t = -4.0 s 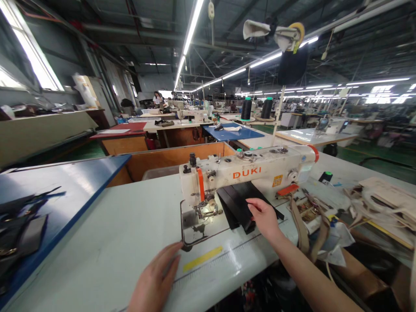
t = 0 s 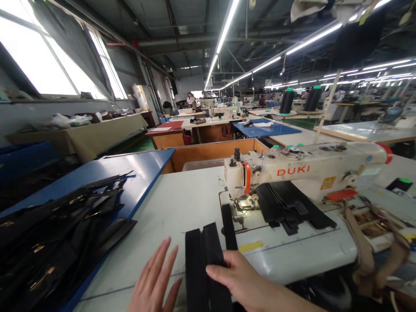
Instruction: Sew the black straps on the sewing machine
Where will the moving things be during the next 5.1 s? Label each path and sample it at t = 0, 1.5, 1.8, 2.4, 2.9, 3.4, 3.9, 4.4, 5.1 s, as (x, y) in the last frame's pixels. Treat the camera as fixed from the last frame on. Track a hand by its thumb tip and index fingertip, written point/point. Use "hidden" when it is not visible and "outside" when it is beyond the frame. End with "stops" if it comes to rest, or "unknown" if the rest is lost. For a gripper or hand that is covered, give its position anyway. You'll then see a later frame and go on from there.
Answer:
black zipper panel with gold slider: (205, 269) (233, 257) (232, 256) (233, 257) (234, 263) (237, 254) (238, 240) stops
black fabric strap: (229, 228) (246, 245) (246, 244) (246, 247) (248, 258) (250, 248) (250, 236) (250, 234) (252, 238)
right hand: (202, 272)/(204, 278) (244, 273)/(230, 245) (244, 271)/(229, 246) (253, 284)/(237, 259) (241, 240)/(236, 238) (242, 232)/(238, 233) (242, 222)/(239, 222) (241, 221)/(239, 222) (250, 227)/(241, 225)

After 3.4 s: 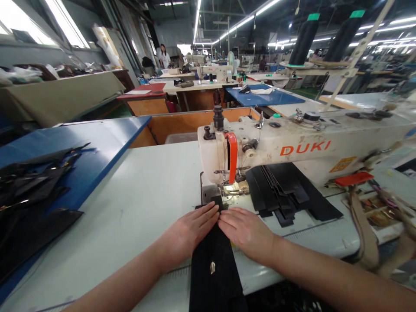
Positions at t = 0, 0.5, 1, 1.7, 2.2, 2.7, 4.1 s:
black zipper panel with gold slider: (213, 257) (216, 237) stops
black fabric strap: (229, 257) (232, 238) (232, 234) (233, 244) (235, 245) (231, 242) (229, 239)
left hand: (208, 232)/(225, 218) (211, 216)/(224, 205) (211, 214)/(225, 203) (214, 299)/(237, 280) (216, 299)/(237, 280) (207, 308)/(236, 278) (222, 309)/(237, 282)
right hand: (222, 228)/(218, 227) (224, 213)/(220, 212) (224, 211)/(221, 212) (233, 220)/(222, 217) (260, 279)/(240, 275) (255, 277)/(235, 271) (254, 280)/(235, 281)

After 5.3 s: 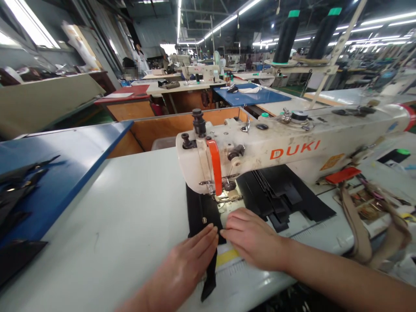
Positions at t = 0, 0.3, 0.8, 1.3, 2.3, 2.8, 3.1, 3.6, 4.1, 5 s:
black zipper panel with gold slider: (203, 217) (201, 206) (201, 201) (172, 253) outside outside outside outside outside (175, 280)
black fabric strap: (216, 217) (211, 221) (201, 232) (187, 245) hidden hidden hidden hidden hidden hidden
left hand: (208, 258)/(222, 242) (202, 228)/(217, 219) (195, 209)/(212, 200) outside/(199, 292) outside outside outside outside/(168, 302) (149, 280)/(162, 260) (163, 279)/(184, 254)
right hand: (230, 240)/(223, 241) (225, 221)/(221, 223) (226, 216)/(223, 219) (210, 252)/(210, 276) (226, 310)/outside (214, 302)/(223, 298) (209, 288)/(216, 289) (160, 304)/(135, 289) outside/(169, 307) (194, 261)/(199, 268)

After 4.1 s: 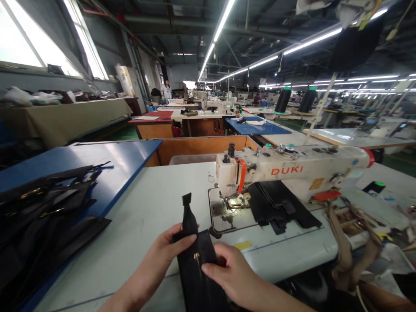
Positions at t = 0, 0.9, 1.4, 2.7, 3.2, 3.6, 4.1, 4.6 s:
black zipper panel with gold slider: (198, 269) (205, 250) (198, 251) (198, 273) (209, 270) (217, 267) (218, 261) (217, 263)
black fabric strap: hidden hidden (254, 196) (228, 262) (233, 283) (228, 264) (229, 257) (228, 260)
left hand: (197, 237)/(199, 233) (195, 251)/(213, 232) (190, 246)/(205, 228) (190, 261)/(208, 241) (203, 251)/(218, 232) (210, 251)/(226, 237) (211, 251)/(226, 236) (206, 256)/(226, 237)
right hand: (204, 269)/(202, 265) (219, 238)/(221, 245) (258, 218)/(251, 208) outside/(233, 287) (238, 296)/(221, 253) (227, 282)/(215, 257) (227, 279)/(215, 256) (230, 251)/(227, 238)

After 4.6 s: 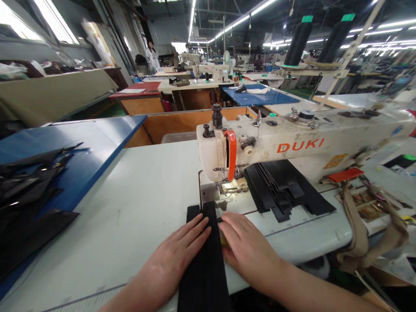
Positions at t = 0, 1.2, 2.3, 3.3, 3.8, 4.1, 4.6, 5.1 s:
black zipper panel with gold slider: (204, 262) (215, 232) (217, 227) (216, 228) (216, 236) (216, 232) (217, 224) (217, 228)
black fabric strap: (218, 257) (227, 232) (230, 237) (227, 233) (228, 236) (228, 234) (229, 229) (230, 233)
left hand: (192, 253)/(215, 232) (206, 221)/(223, 205) (213, 272)/(232, 257) (192, 288)/(231, 265) (213, 200)/(218, 193) (198, 193)/(203, 186) (226, 287)/(236, 269) (226, 288)/(237, 268)
right hand: (221, 245)/(218, 231) (228, 213)/(219, 206) (235, 224)/(224, 217) (248, 289)/(239, 280) (242, 286)/(233, 279) (241, 288)/(233, 279) (241, 283)/(237, 280) (256, 278)/(243, 269)

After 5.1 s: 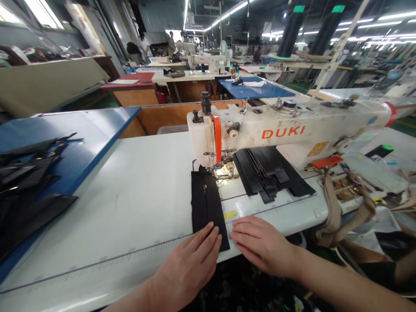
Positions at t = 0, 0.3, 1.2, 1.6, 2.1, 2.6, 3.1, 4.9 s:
black zipper panel with gold slider: (207, 208) (207, 208) (206, 206) (204, 188) (202, 178) (199, 171) (175, 196) hidden
black fabric strap: (219, 212) (219, 210) (218, 209) (215, 192) (206, 194) (196, 195) (185, 197) hidden
left hand: (214, 255)/(224, 241) (213, 256)/(224, 242) (211, 250)/(220, 240) (209, 220)/(216, 214) (206, 188)/(212, 185) (207, 179)/(211, 177) (177, 243)/(187, 223) (82, 242)/(91, 216)
right hand: (240, 247)/(229, 240) (238, 247)/(226, 240) (234, 242)/(224, 241) (224, 215)/(221, 215) (219, 190)/(217, 190) (222, 188)/(220, 191) (216, 212)/(210, 215) unknown

